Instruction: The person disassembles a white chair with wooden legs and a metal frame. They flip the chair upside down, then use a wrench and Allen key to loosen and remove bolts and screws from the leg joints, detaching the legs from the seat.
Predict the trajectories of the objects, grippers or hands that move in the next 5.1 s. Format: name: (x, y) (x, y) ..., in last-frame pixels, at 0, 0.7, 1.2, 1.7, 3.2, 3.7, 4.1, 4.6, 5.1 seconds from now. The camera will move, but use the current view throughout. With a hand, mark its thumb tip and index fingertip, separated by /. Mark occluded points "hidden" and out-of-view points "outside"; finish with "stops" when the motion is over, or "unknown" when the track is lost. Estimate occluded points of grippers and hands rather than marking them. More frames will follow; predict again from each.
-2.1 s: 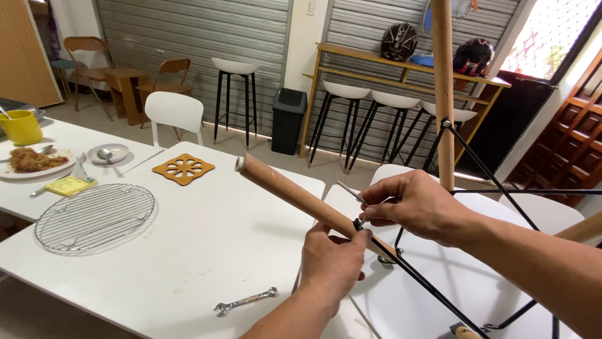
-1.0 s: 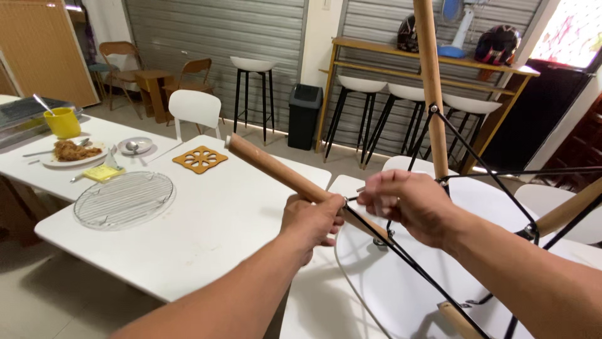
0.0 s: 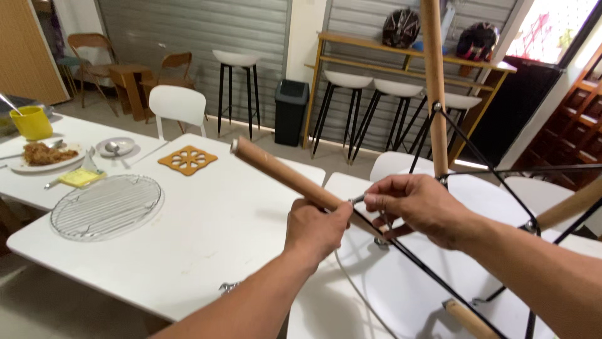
silver Allen key: (379, 207) (378, 210) (375, 209) (374, 206) (365, 174) (355, 171) (353, 176) (359, 196) (360, 193)
left hand: (348, 203)/(343, 222) (347, 203)/(339, 217) (345, 202)/(334, 213) (344, 200)/(332, 210) (346, 200)/(337, 212) (347, 202)/(338, 211) (348, 203)/(330, 206) stops
right hand: (365, 196)/(366, 204) (363, 195)/(367, 203) (360, 194)/(369, 204) (358, 190)/(367, 206) (362, 191)/(359, 187) (356, 187)/(359, 159) (358, 192)/(358, 184) (364, 185)/(356, 189) (368, 199)/(362, 191)

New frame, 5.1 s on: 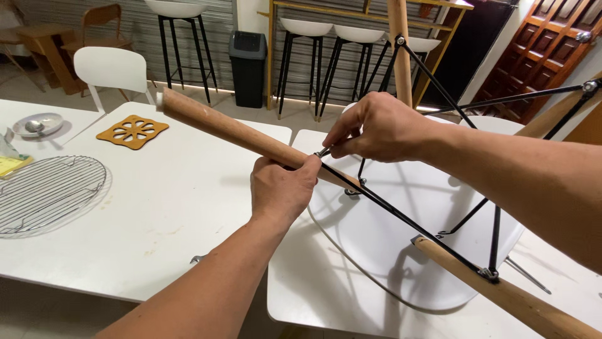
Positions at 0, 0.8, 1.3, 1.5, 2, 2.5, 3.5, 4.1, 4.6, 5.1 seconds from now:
silver Allen key: (327, 150) (301, 136) (338, 135) (336, 144) (333, 148) (336, 139) (333, 141) (332, 138) stops
right hand: (336, 155)/(329, 147) (318, 144)/(309, 119) (348, 143)/(348, 144) (345, 148)/(351, 149) (346, 146)/(347, 142) (345, 133)/(357, 133) (343, 133)/(354, 134) (336, 122)/(344, 125) (343, 117)/(342, 119) (339, 113)/(339, 123)

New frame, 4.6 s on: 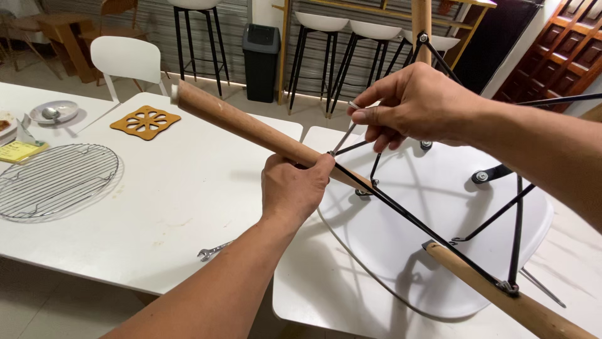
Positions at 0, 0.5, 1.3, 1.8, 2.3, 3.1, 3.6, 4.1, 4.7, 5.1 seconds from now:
right hand: (361, 116)/(359, 118) (358, 111)/(356, 122) (361, 121)/(356, 128) (375, 115)/(358, 124) (376, 113)/(365, 122) (365, 126)/(357, 124) (366, 116)/(356, 109) (364, 111)/(357, 118) (369, 123)/(363, 121) (366, 121)/(363, 118)

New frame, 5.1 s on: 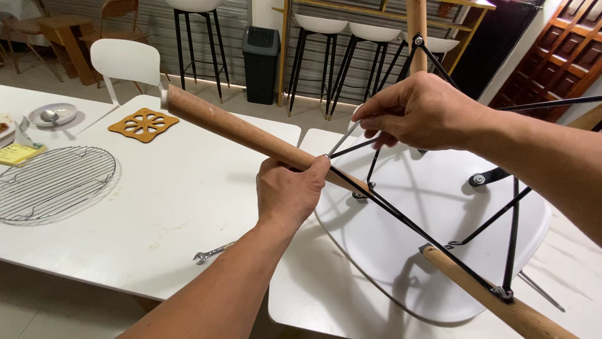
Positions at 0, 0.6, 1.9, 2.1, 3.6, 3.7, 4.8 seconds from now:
right hand: (362, 124)/(359, 121) (362, 123)/(353, 107) (360, 131)/(351, 134) (360, 127)/(351, 129) (354, 137)/(352, 141) (355, 136)/(353, 140) (360, 141)/(344, 137)

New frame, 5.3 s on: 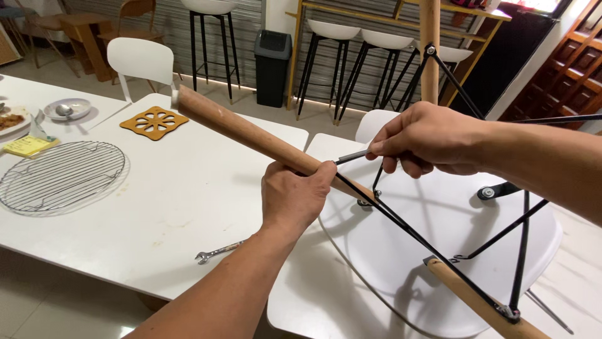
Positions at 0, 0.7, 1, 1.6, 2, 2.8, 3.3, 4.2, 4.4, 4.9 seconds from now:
silver Allen key: (355, 155) (348, 155) (347, 153) (354, 145) (351, 156) (348, 155) (369, 101) (354, 158) (356, 152) (375, 169)
right hand: (373, 145)/(374, 157) (366, 150)/(356, 148) (378, 145)/(356, 146) (366, 140)/(361, 138) (364, 148)/(370, 159) (364, 148)/(358, 144) (379, 107)/(372, 100) (345, 171)/(338, 158) (341, 167)/(336, 161) (338, 162)/(341, 162)

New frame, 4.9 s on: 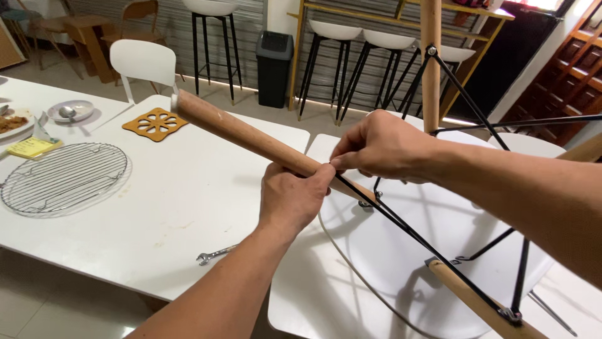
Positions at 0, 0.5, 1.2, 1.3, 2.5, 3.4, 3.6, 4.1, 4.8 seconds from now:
silver Allen key: (375, 173) (394, 190) (389, 179) (365, 163) (342, 166) (337, 167) (358, 185) (363, 180) (343, 165)
left hand: (332, 170)/(315, 181) (329, 173)/(316, 182) (328, 173)/(318, 186) (327, 172)/(319, 184) (330, 172)/(311, 179) (330, 172)/(320, 193) (329, 173)/(319, 190) (329, 171)/(317, 184) (331, 170)/(322, 187)
right hand: (339, 167)/(341, 167) (332, 164)/(349, 182) (360, 160)/(349, 161) (356, 168)/(356, 172) (353, 167)/(341, 159) (342, 165)/(348, 172) (345, 162)/(344, 179) (340, 160)/(344, 178) (347, 166)/(344, 162)

